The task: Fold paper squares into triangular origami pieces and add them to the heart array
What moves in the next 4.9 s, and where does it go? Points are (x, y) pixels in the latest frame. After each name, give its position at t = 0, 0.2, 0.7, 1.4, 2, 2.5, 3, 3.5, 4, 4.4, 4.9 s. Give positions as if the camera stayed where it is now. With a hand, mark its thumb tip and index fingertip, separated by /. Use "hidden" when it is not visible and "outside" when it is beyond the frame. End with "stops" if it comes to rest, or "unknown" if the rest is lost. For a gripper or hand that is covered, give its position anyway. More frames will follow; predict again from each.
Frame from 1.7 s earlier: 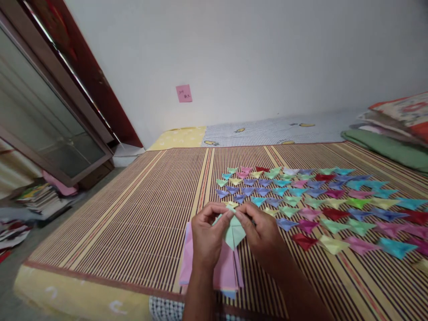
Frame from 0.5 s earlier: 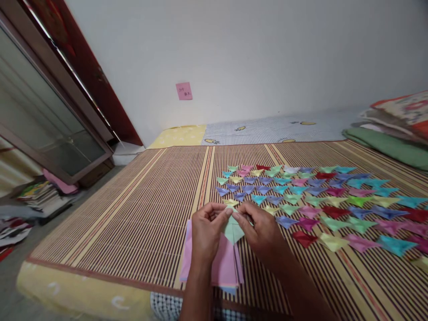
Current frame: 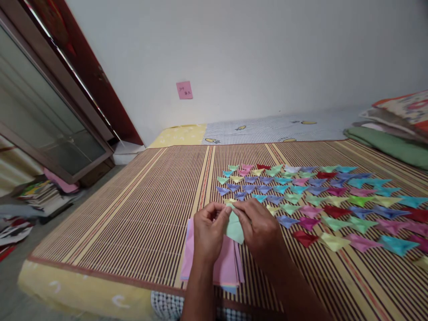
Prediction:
light green origami paper: (234, 227) (234, 228) (234, 225) (242, 216) (234, 219) (239, 223) (223, 207) (234, 206) (242, 208) (240, 211) (233, 208)
left hand: (232, 207)/(231, 213) (234, 207)/(232, 214) (232, 206)/(229, 215) (227, 206)/(228, 220) (236, 216)/(232, 218) (239, 216)/(237, 214) (221, 202)/(216, 196) (237, 211)/(233, 202) (238, 212)/(231, 207) (238, 211)/(232, 214) (234, 211)/(233, 208)
right hand: (237, 208)/(230, 208) (237, 209)/(228, 206) (239, 207)/(238, 213) (249, 201)/(249, 207) (232, 213)/(236, 219) (245, 206)/(248, 215) (257, 200)/(252, 199) (239, 206)/(243, 209) (237, 210)/(236, 211) (237, 214)/(238, 219) (239, 209)/(239, 209)

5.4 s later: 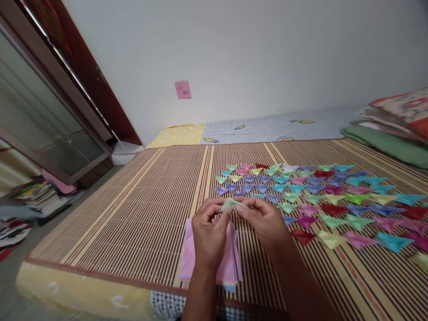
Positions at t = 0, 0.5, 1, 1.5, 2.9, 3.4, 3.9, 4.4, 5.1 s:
light green origami paper: (232, 205) (236, 204) (234, 201) (232, 200) (232, 206) (234, 210) (236, 215) stops
left hand: (231, 207)/(233, 213) (232, 209)/(237, 213) (231, 209)/(239, 208) (231, 206)/(232, 212) (232, 207)/(223, 215) (237, 209)/(226, 215) (237, 209)/(234, 219) (234, 207)/(232, 217) (238, 212)/(236, 219)
right hand: (236, 205)/(240, 210) (239, 209)/(240, 208) (239, 205)/(240, 211) (239, 206)/(240, 211) (241, 204)/(250, 215) (240, 204)/(241, 210) stops

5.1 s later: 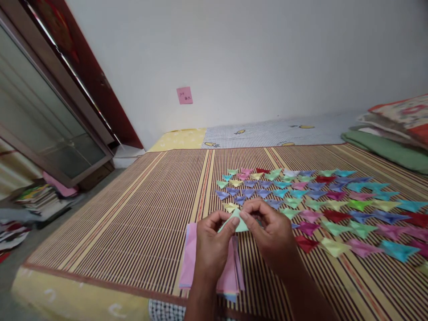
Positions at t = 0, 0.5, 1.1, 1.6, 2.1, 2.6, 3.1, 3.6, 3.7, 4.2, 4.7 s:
light green origami paper: (238, 221) (232, 215) (227, 213) (224, 213) (225, 214) (235, 217) (240, 216) (242, 220) (236, 224) (228, 216) (231, 218)
left hand: (240, 218)/(237, 225) (231, 211)/(231, 217) (226, 210)/(226, 216) (222, 209)/(223, 215) (223, 210)/(223, 216) (241, 216)/(236, 220) (240, 216)/(238, 227) (241, 227)/(234, 218) (247, 231)/(237, 228) (233, 218)/(232, 223) (237, 221)/(234, 229)
right hand: (243, 211)/(245, 218) (231, 214)/(236, 224) (235, 212)/(234, 217) (238, 209)/(237, 223) (231, 222)/(231, 229) (240, 209)/(239, 218) (245, 206)/(245, 215) (243, 209)/(245, 220) (237, 216)/(239, 226) (233, 214)/(234, 221) (250, 205)/(250, 205)

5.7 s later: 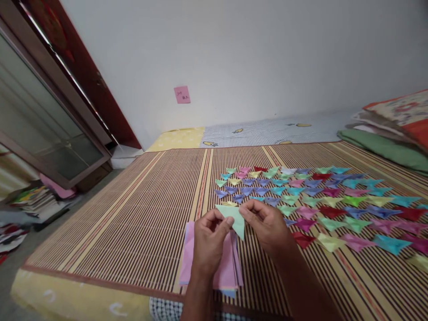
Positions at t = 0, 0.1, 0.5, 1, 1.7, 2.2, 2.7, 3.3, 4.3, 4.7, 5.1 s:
light green origami paper: (233, 218) (232, 218) (231, 234) (235, 244) (220, 217) (222, 216) (228, 213) (228, 209) (231, 216) stops
left hand: (234, 216)/(227, 226) (233, 216)/(228, 226) (241, 232)/(233, 228) (242, 238)/(234, 236) (220, 210)/(221, 204) (221, 211)/(223, 201) (224, 209)/(216, 209) (231, 212)/(231, 208) (235, 217)/(228, 217) (237, 225)/(230, 222) (229, 222)/(228, 217)
right hand: (239, 208)/(240, 216) (239, 207)/(241, 217) (232, 223)/(238, 231) (231, 228)/(237, 236) (223, 220)/(223, 217) (225, 219)/(227, 218) (232, 214)/(228, 216) (235, 211)/(226, 207) (234, 214)/(227, 214) (232, 217)/(225, 211) (236, 212)/(228, 212)

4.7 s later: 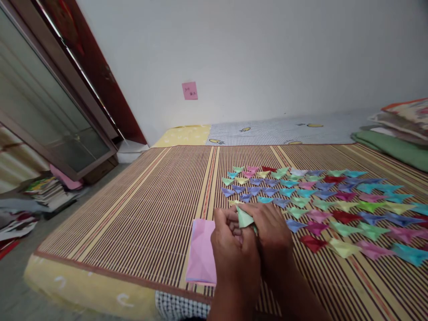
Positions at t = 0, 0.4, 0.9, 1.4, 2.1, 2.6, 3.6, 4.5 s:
left hand: (248, 224)/(242, 221) (240, 221)/(240, 215) (240, 222)/(243, 210) (242, 219)/(243, 212) (243, 221)/(243, 216) (243, 221)/(244, 216) (240, 221)/(241, 208) (241, 222)/(244, 214)
right hand: (245, 216)/(237, 209) (248, 211)/(239, 210) (249, 213)/(244, 205) (250, 212)/(246, 204) (251, 213)/(250, 206) (248, 213)/(250, 211) (246, 214)/(249, 201) (251, 211)/(245, 209)

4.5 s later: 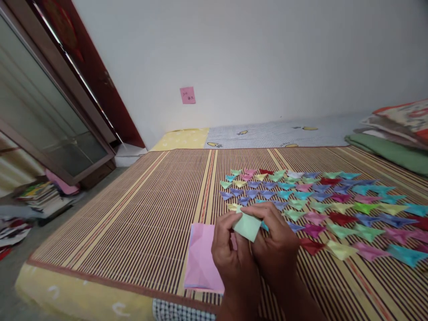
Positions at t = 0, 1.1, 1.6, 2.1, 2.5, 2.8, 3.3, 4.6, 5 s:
light green origami paper: (247, 226) (246, 220) (243, 224) (244, 230) (233, 225) (236, 224) (237, 228) (246, 231) (228, 222)
left hand: (239, 225)/(242, 218) (232, 213)/(230, 210) (231, 214)/(227, 214) (234, 216)/(232, 217) (224, 215)/(222, 216) (234, 216)/(232, 220) (244, 225)/(241, 232) (238, 226)/(244, 224) (229, 229)/(228, 213)
right hand: (249, 215)/(242, 213) (240, 215)/(242, 210) (241, 217)/(240, 216) (242, 220)/(236, 218) (242, 212)/(233, 212) (237, 214)/(236, 222) (238, 213)/(238, 220) (242, 209)/(241, 216) (239, 228)/(233, 223)

